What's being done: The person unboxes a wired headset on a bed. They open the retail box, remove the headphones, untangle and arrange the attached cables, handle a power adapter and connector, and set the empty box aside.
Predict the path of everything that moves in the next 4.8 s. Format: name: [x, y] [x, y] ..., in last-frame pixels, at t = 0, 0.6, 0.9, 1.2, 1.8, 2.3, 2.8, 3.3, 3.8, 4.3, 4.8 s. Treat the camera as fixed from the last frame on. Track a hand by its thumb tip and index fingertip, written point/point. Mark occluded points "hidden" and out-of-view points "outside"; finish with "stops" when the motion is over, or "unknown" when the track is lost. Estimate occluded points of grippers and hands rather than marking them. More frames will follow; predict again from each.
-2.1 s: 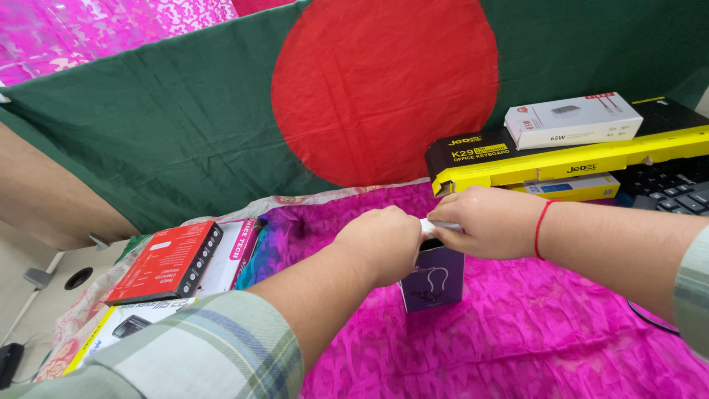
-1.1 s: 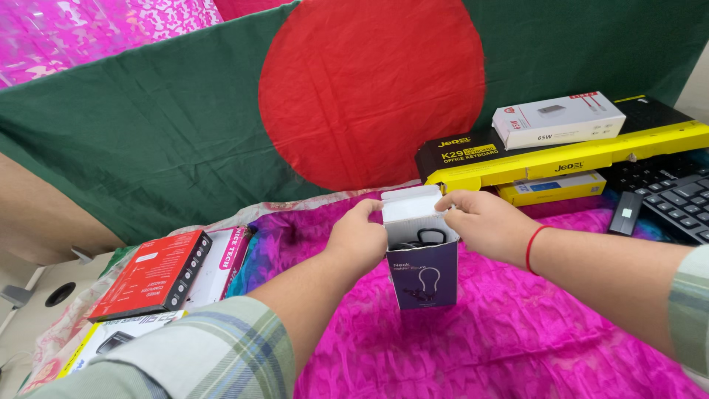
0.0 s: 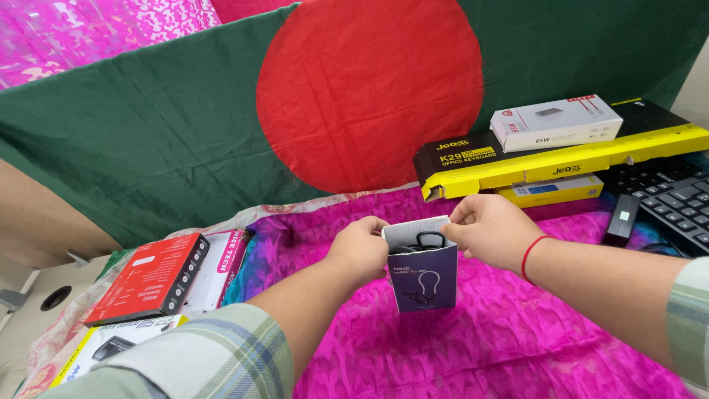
blue and white neck holder mount box: [423, 272] [429, 270] [438, 269] [439, 268] [438, 269] [438, 269] [437, 269] [439, 268] [438, 269] [448, 245] [426, 230]
left hand: [381, 246]/[394, 233] [394, 262]/[399, 224] [423, 267]/[412, 230] [423, 268]/[413, 232] [423, 268]/[409, 233] [421, 269]/[408, 234] [420, 259]/[401, 229] [422, 260]/[399, 225] [419, 268]/[401, 236] [414, 262]/[368, 234] [441, 276]/[385, 192]
right hand: [442, 230]/[450, 231] [449, 222]/[453, 218] [464, 225]/[460, 215] [462, 229]/[461, 218] [453, 234]/[460, 221] [451, 265]/[449, 226] [452, 258]/[442, 213] [462, 265]/[445, 244] [459, 266]/[442, 247] [456, 225]/[463, 209] [435, 210]/[433, 218]

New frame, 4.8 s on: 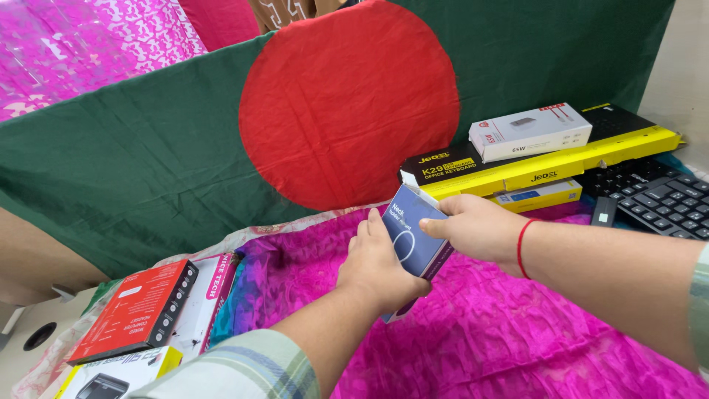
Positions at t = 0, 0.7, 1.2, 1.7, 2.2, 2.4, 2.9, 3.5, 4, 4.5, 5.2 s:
blue and white neck holder mount box: [412, 244] [423, 252] [432, 255] [422, 257] [405, 262] [413, 258] [420, 251] [403, 274] [371, 286] [370, 283] [396, 263]
black power adapter with cable: hidden hidden hidden [471, 237] [474, 230] [474, 226] [480, 214] [515, 194] [441, 263] [477, 273] [481, 272]
left hand: [429, 289]/[370, 208] [423, 303]/[394, 218] [427, 306]/[407, 219] [416, 307]/[399, 217] [399, 311]/[380, 225] [408, 305]/[385, 221] [418, 302]/[390, 217] [401, 325]/[372, 243] [362, 334]/[348, 252] [362, 332]/[347, 250] [403, 310]/[364, 239]
right hand: [419, 223]/[419, 231] [425, 187]/[419, 218] [422, 183]/[406, 228] [434, 246]/[437, 233] [466, 232]/[468, 221] [469, 224]/[474, 217] [465, 223]/[466, 213] [527, 174]/[515, 175] [593, 129]/[584, 129] [571, 160]/[559, 156] [533, 293]/[548, 249]

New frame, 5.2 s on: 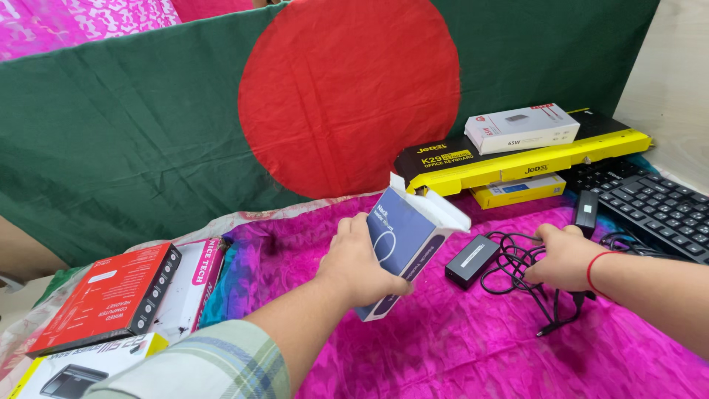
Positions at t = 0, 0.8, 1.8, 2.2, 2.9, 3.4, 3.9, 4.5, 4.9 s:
blue and white neck holder mount box: [401, 246] [418, 258] [418, 265] [419, 270] [417, 271] [417, 271] [420, 218] [522, 143] [540, 110]
left hand: [409, 292]/[367, 223] [387, 219]/[374, 217] [391, 237]/[385, 221] [382, 234]/[379, 229] [392, 242]/[379, 238] [388, 230]/[387, 236] [385, 216]/[396, 219] [443, 165]/[431, 179] [429, 201]/[418, 213]
right hand: [524, 279]/[535, 239] [431, 254]/[427, 215] [443, 229]/[421, 200] [441, 238]/[426, 224] [438, 237]/[434, 231] [437, 264]/[441, 244] [443, 237]/[447, 201] [534, 143]/[527, 154] [544, 114]/[534, 122]

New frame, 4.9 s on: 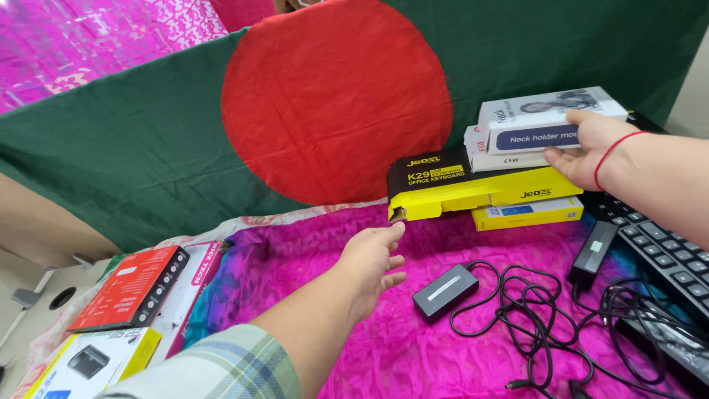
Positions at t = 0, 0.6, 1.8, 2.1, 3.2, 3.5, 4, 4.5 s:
black power adapter with cable: [445, 293] [445, 293] [359, 279] [319, 263] [359, 276] [365, 270] [324, 242] [353, 262]
left hand: [400, 225]/[397, 233] [398, 253]/[395, 255] [355, 320]/[352, 275] [335, 271]/[330, 268] [372, 280]/[376, 265] [371, 269]/[379, 256] [330, 228]/[326, 223] [365, 280]/[356, 243]
right hand: [571, 117]/[561, 125] [499, 214]/[501, 209] [362, 307]/[345, 263] [406, 290]/[401, 267] [374, 245]/[360, 240] [379, 251]/[378, 240] [388, 284]/[392, 261] [406, 231]/[407, 246]

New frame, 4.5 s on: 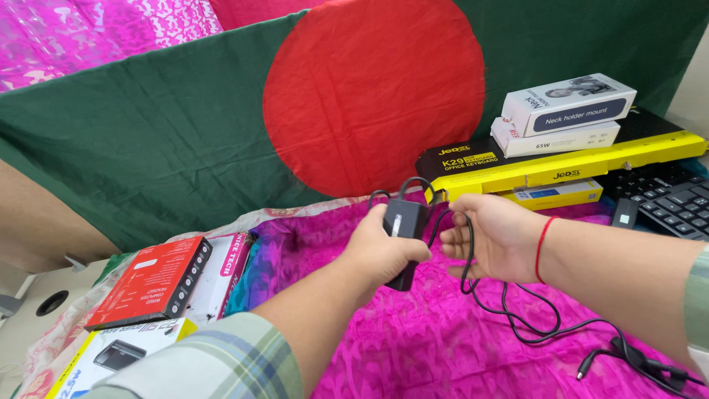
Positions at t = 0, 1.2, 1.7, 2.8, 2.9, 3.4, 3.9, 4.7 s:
black power adapter with cable: [403, 241] [412, 245] [367, 209] [403, 250] [403, 248] [361, 209] [398, 215] [522, 272]
left hand: [427, 253]/[409, 221] [429, 234]/[438, 231] [380, 191]/[378, 192] [434, 238]/[427, 229] [432, 236]/[425, 230] [376, 184]/[367, 190] [421, 194]/[409, 188] [481, 252]/[496, 236]
right hand: [453, 210]/[458, 222] [440, 205]/[418, 232] [475, 264]/[493, 282] [428, 202]/[424, 203] [426, 201]/[425, 204] [431, 267]/[427, 273] [442, 177]/[420, 206] [517, 249]/[491, 253]

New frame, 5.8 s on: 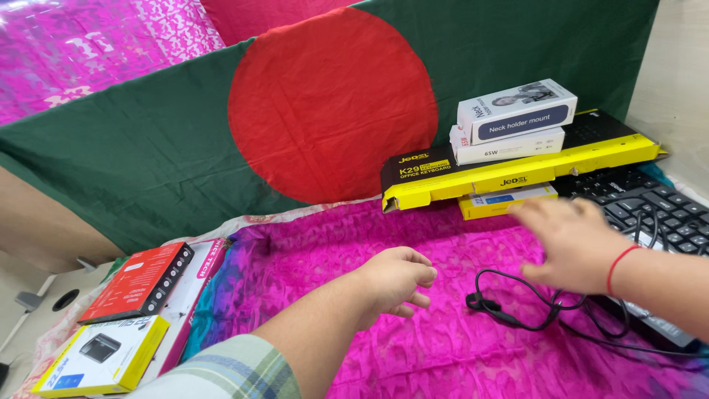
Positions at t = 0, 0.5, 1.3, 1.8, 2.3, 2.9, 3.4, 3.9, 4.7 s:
black power adapter with cable: [576, 297] [638, 247] [640, 245] hidden hidden hidden hidden hidden hidden
red and black wired headset box: [138, 283] [138, 283] [138, 283] [138, 283] [134, 280] [138, 280] [199, 245] [293, 257] [342, 271]
left hand: [433, 274]/[432, 271] [418, 282]/[417, 277] [380, 272]/[382, 271] [287, 276]/[288, 276] [182, 302]/[176, 274] [174, 309]/[161, 276] [204, 219]/[193, 224] [281, 214]/[306, 230] [335, 266]/[323, 240]
right hand: [522, 270]/[512, 203] [516, 318]/[516, 303] [594, 175]/[619, 161] [414, 290]/[413, 258] [366, 360]/[360, 333] [355, 365]/[366, 334] [347, 352]/[365, 319] [300, 294]/[311, 244] [375, 244]/[357, 231]

